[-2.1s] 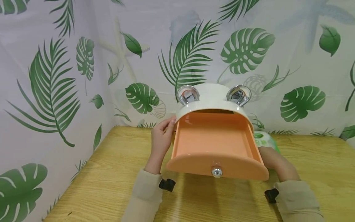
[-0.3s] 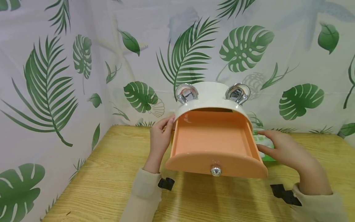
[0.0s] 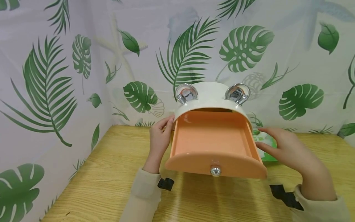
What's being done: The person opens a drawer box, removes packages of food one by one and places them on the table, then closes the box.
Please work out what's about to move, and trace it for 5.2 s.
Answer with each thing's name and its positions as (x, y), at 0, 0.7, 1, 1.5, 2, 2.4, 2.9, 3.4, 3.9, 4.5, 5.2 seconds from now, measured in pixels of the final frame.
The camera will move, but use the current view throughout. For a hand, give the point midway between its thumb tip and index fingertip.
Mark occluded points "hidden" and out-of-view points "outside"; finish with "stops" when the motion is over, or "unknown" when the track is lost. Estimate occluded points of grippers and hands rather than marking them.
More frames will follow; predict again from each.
orange drawer: (215, 146) (215, 146) (215, 146) (215, 146) (215, 146) (214, 146) (214, 141) (213, 136) (213, 132) (213, 130) (213, 127)
right hand: (254, 134) (260, 128) (255, 141) (226, 170) (218, 172) (216, 169) (218, 158) (216, 146) (214, 141) (213, 138) (213, 134)

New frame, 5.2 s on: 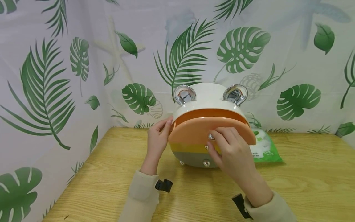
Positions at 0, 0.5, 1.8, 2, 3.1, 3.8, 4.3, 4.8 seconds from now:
right hand: (211, 135) (212, 134) (212, 131) (212, 131) (212, 140) (211, 145) stops

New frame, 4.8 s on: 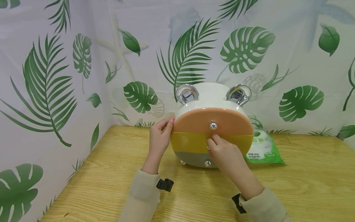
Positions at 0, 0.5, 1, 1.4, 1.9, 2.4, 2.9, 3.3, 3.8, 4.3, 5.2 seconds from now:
yellow drawer: (205, 143) (205, 144) (205, 146) (207, 149) (208, 152) (209, 155) (210, 158) (210, 160) (212, 161) (212, 163) (213, 166)
right hand: (212, 145) (212, 145) (214, 148) (214, 152) (215, 155) (216, 159) (216, 164) (216, 166) (217, 170) (216, 171) (215, 176)

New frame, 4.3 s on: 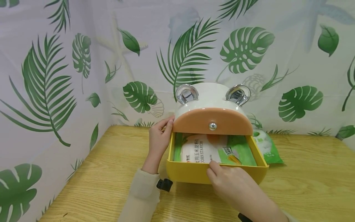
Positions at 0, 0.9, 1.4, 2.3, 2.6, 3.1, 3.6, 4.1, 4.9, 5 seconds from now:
yellow drawer: (211, 163) (212, 166) (213, 167) (215, 169) stops
right hand: (216, 171) (214, 176) (216, 177) (217, 179) (217, 181) (217, 183) (219, 184) (229, 160) (221, 161) (221, 161)

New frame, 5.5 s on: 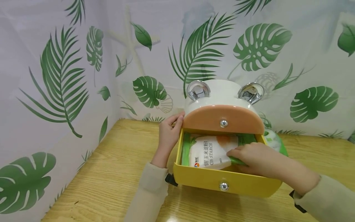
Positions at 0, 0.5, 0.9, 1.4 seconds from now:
corn starch packet: (220, 152) (220, 150) (220, 148) (224, 144)
right hand: (233, 159) (239, 150) (238, 143) (249, 139)

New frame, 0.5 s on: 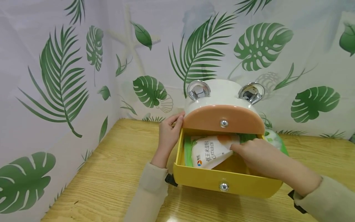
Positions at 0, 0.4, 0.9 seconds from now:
right hand: (239, 151) (238, 143) (250, 139)

